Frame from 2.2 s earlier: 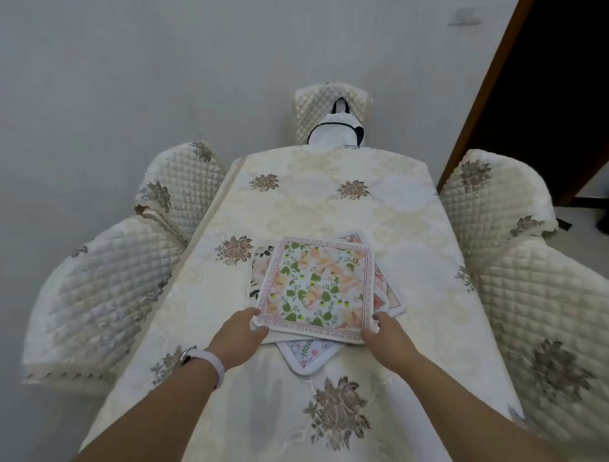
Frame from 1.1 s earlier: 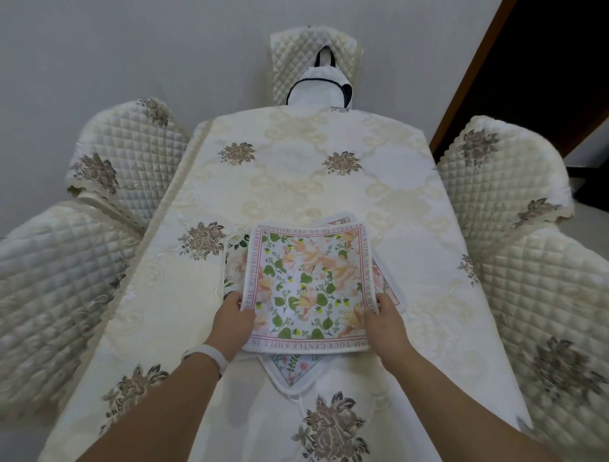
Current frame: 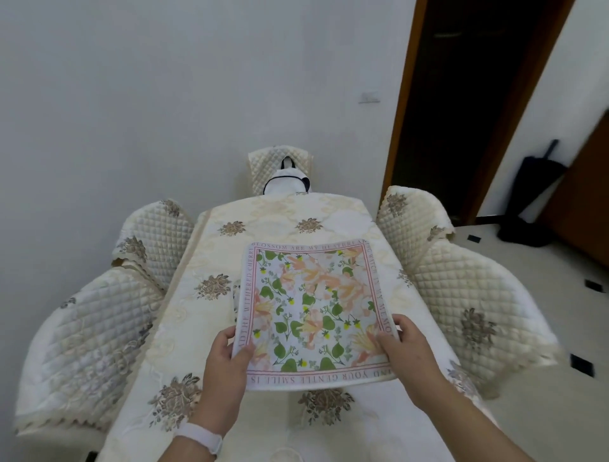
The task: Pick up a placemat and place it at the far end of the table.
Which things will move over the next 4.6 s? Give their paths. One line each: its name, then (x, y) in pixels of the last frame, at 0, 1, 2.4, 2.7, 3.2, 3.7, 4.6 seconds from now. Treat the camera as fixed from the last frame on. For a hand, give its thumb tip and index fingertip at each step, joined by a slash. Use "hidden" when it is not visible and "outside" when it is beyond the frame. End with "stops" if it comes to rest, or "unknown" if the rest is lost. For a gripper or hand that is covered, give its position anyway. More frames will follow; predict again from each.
peach floral placemat with pink lettered border: (311, 309) outside outside outside outside (537, 144) (426, 125)
left hand: (251, 343)/(248, 331) (509, 394)/(509, 377) outside outside (569, 174)/(573, 165) (506, 163)/(508, 155) (411, 138)/(411, 132)
right hand: (374, 331)/(374, 323) outside outside outside outside (566, 150)/(571, 142) (444, 128)/(444, 126)

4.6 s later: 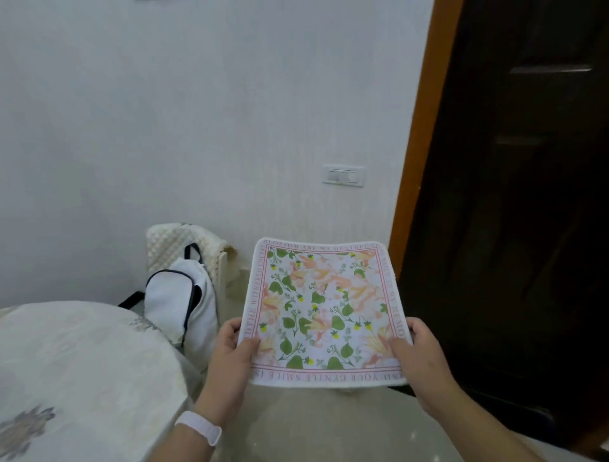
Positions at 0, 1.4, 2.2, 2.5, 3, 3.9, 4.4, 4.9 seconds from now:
peach floral placemat with pink lettered border: (324, 310) (156, 292) (76, 332) (59, 347) (63, 365) (79, 384) stops
left hand: (255, 339)/(254, 326) (115, 318)/(110, 311) (50, 335)/(42, 329) (36, 336)/(32, 329) (25, 363)/(23, 351) (26, 395)/(16, 395) (63, 384)/(27, 404) (77, 384)/(35, 394)
right hand: (385, 332)/(387, 326) (197, 257)/(195, 250) (129, 272)/(123, 267) (119, 283)/(111, 279) (113, 304)/(105, 301) (119, 322)/(116, 326) (124, 322)/(113, 317) (133, 325)/(120, 324)

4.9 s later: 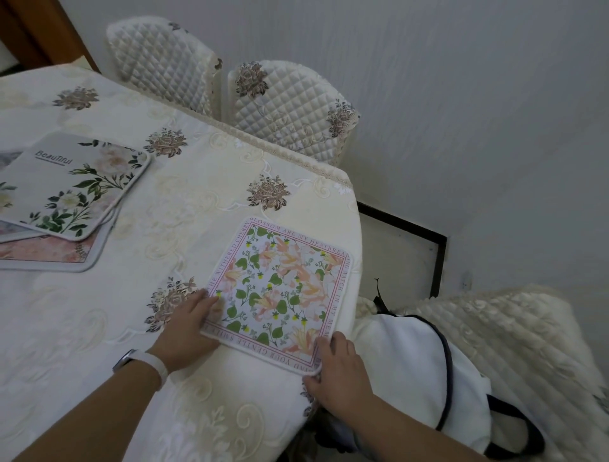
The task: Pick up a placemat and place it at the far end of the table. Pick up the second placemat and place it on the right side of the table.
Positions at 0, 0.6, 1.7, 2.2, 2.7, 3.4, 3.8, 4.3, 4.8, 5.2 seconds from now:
peach floral placemat with pink lettered border: (279, 291) (278, 290) (270, 270) stops
left hand: (219, 342)/(216, 298) (215, 342)/(216, 298) outside/(25, 435) outside unknown
right hand: (307, 377)/(318, 343) (304, 378)/(314, 349) (208, 341)/(206, 301) outside unknown

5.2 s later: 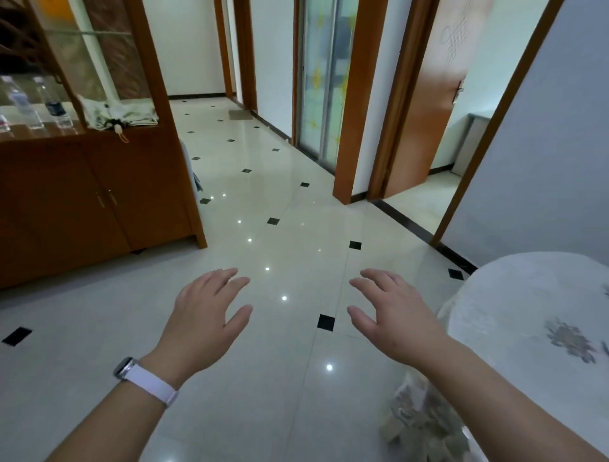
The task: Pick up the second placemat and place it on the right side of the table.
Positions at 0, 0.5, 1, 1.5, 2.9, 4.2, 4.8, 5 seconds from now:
left hand: (245, 304)/(244, 282) (277, 220)/(274, 210) (339, 184)/(339, 181) (385, 165)/(390, 167) outside outside outside outside
right hand: (351, 307)/(351, 280) (339, 227)/(340, 216) (385, 199)/(390, 193) (415, 183)/(425, 181) outside outside outside outside

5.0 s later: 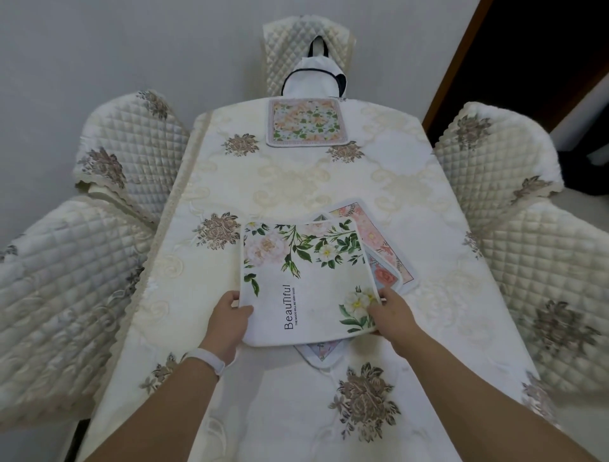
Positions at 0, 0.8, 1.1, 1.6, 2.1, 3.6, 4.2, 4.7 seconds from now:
white 'Beautiful' rose placemat: (306, 279) (384, 337) (485, 402) outside outside outside outside (549, 92)
left hand: (249, 308)/(250, 299) (288, 350)/(294, 337) (357, 420)/(364, 407) outside outside outside outside (523, 120)/(529, 109)
right hand: (373, 307)/(368, 301) (502, 427)/(496, 420) outside outside unknown

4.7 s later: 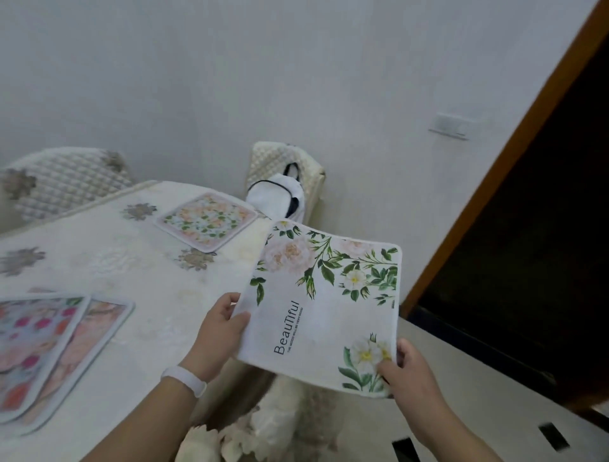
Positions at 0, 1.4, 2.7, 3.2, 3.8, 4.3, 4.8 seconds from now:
white 'Beautiful' rose placemat: (322, 305) (207, 301) (198, 313) (209, 308) (209, 309) (215, 303) (215, 301)
left hand: (244, 316)/(250, 307) (178, 351)/(174, 346) (199, 360)/(184, 352) (174, 351)/(168, 338) (202, 363)/(170, 358) (223, 361)/(180, 351) (224, 365)/(183, 352)
right hand: (379, 366)/(372, 356) (260, 290)/(259, 290) (244, 307)/(249, 307) (240, 284)/(236, 273) (259, 301)/(253, 287) (273, 306)/(261, 286) (274, 305)/(263, 287)

